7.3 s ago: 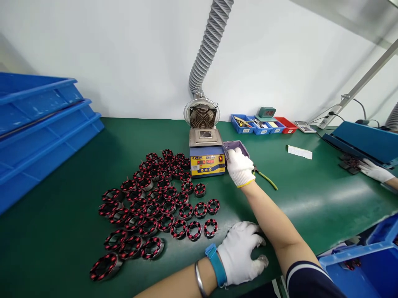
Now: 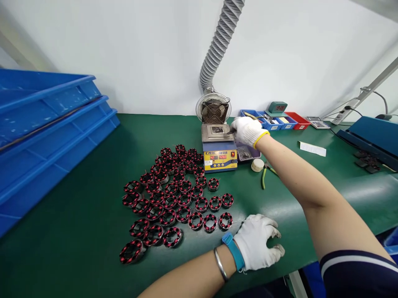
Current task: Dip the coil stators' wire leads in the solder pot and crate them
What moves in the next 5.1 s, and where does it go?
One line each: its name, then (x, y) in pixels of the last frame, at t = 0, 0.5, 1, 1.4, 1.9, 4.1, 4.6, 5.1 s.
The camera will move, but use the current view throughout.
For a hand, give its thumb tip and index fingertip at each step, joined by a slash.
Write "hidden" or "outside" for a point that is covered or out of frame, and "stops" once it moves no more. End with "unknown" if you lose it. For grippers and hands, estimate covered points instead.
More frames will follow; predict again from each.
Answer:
flat metal scraper blade: (229, 133) (234, 132) (235, 124) (234, 131) (235, 127) hidden hidden (229, 110)
right hand: (238, 135)/(234, 132) (239, 132)/(235, 131) (242, 124)/(241, 122) (240, 131)/(239, 130) (242, 129)/(241, 127) unknown

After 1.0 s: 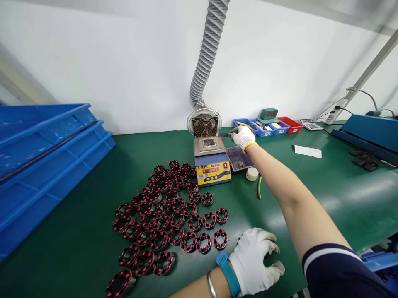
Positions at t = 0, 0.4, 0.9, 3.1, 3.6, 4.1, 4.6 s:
flat metal scraper blade: (225, 135) (225, 141) (226, 138) hidden hidden (218, 123) (218, 121)

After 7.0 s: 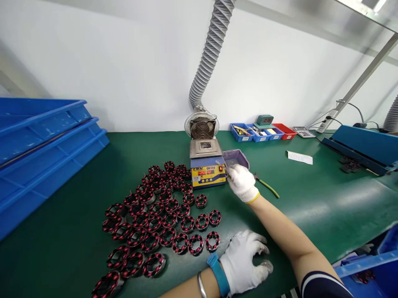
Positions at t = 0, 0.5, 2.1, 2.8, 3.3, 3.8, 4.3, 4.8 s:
flat metal scraper blade: (226, 169) (215, 163) (218, 160) stops
red and black coil stator: (215, 218) (215, 218) (228, 223) (256, 220) (256, 220) (237, 229) (241, 223) (242, 221)
right hand: (230, 174)/(226, 169) (227, 170)/(221, 165) (224, 224)/(220, 214) (243, 219)/(238, 194) (243, 220)/(237, 199) (237, 226)/(232, 218) (238, 227)/(231, 214) (240, 226)/(236, 208)

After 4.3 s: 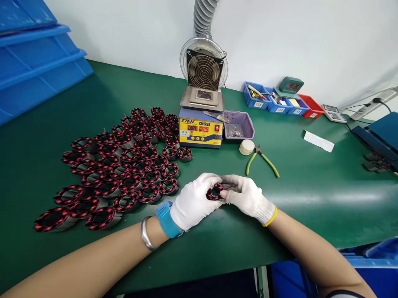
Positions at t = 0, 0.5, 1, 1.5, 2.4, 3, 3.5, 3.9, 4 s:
red and black coil stator: (215, 192) (219, 190) (231, 187) (237, 194) (253, 188) (235, 156) (198, 143) (204, 61) (203, 60)
left hand: (220, 196)/(222, 180) (215, 193)/(215, 190) (216, 191)/(211, 199) (210, 187)/(209, 194) (217, 198)/(216, 203) (206, 178)/(210, 177) (211, 191)/(213, 191) (223, 200)/(225, 197) (223, 200)/(225, 197)
right hand: (221, 196)/(217, 181) (224, 195)/(224, 176) (226, 185)/(227, 171) (223, 187)/(225, 173) (226, 186)/(229, 171) (230, 164)/(233, 148) (216, 155)/(220, 138) (212, 82)/(214, 67) (210, 80)/(213, 65)

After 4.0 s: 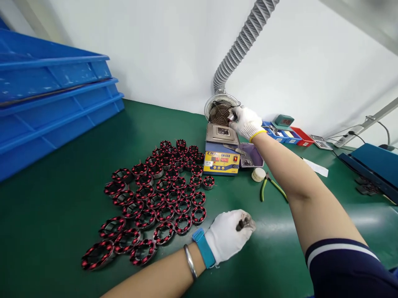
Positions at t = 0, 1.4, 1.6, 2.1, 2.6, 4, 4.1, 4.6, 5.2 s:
red and black coil stator: (233, 115) (232, 115) (232, 120) (229, 117) (227, 118) (236, 126) (234, 125) (232, 125) (237, 124)
left hand: (251, 228)/(251, 225) (250, 227)/(251, 223) (250, 222)/(250, 217) (249, 220)/(249, 216) (248, 220)/(248, 213) (245, 213)/(232, 187) (245, 213)/(233, 188) (245, 214)/(235, 189) (246, 219)/(239, 192)
right hand: (231, 124)/(233, 113) (228, 121)/(229, 115) (230, 126)/(230, 117) (228, 123)/(229, 115) (227, 125)/(228, 116) (233, 128)/(234, 125) (231, 127)/(232, 124) (229, 127)/(231, 126) (232, 126)/(235, 127)

